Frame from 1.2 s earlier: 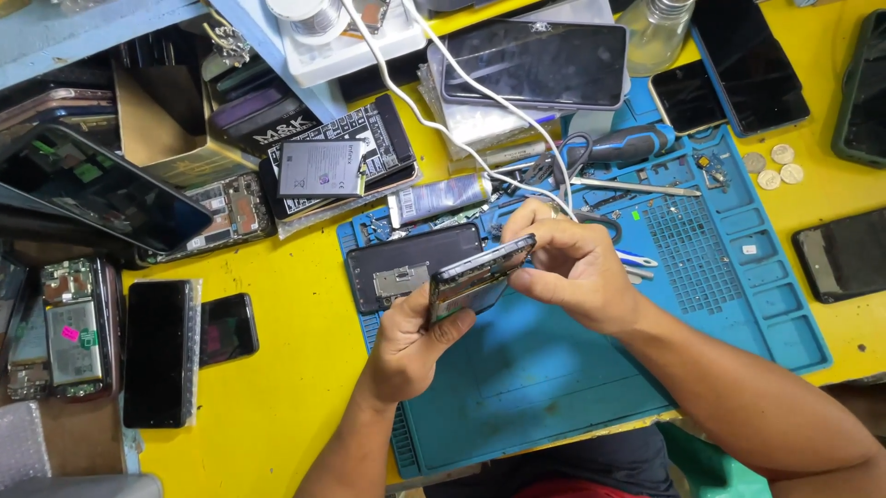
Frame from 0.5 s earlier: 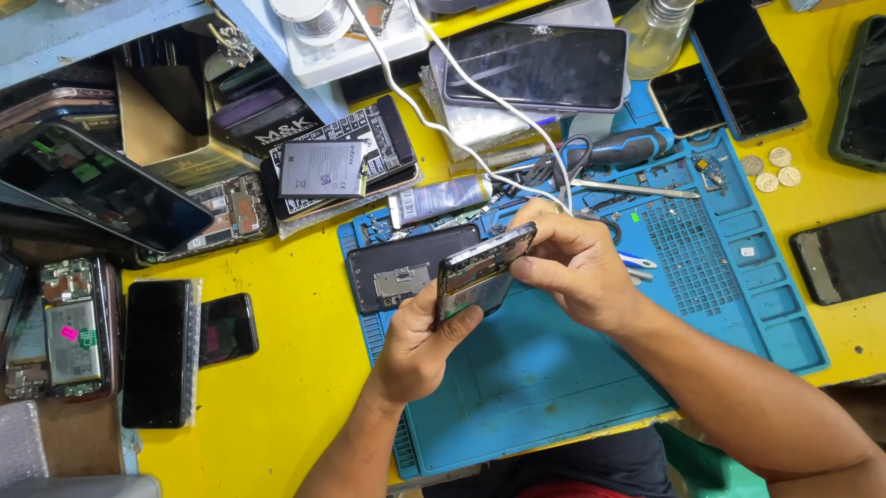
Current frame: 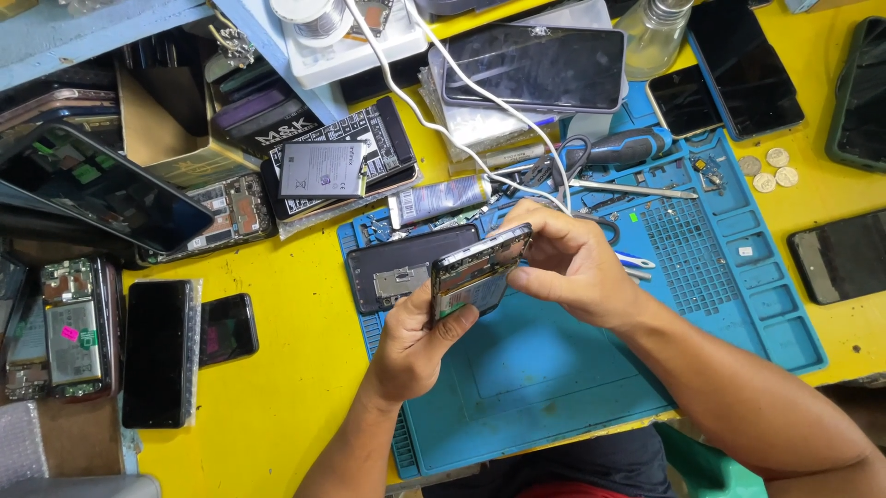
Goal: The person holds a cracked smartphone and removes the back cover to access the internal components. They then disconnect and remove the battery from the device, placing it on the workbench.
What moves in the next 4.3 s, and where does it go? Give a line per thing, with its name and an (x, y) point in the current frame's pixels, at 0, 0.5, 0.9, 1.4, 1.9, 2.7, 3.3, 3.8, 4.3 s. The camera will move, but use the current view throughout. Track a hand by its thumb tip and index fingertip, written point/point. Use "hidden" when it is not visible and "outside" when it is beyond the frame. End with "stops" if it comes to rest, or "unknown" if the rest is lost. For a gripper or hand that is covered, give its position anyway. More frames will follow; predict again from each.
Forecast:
smartphone with back cover removed: (478, 273) (480, 276) (486, 281) (487, 286) (430, 245) (440, 271) stops
left hand: (472, 307)/(477, 262) (474, 310)/(480, 266) (471, 315)/(476, 273) (478, 314)/(485, 270) (436, 279)/(443, 226) (474, 294)/(422, 217) (472, 294)/(414, 219) (472, 294)/(409, 220) (466, 292)/(404, 219)
right hand: (508, 275)/(502, 252) (511, 268)/(503, 262) (504, 287)/(495, 259) (502, 282)/(504, 268) (469, 287)/(477, 238) (477, 291)/(470, 284) (478, 292)/(472, 285) (478, 290)/(474, 282) (478, 291)/(479, 293)

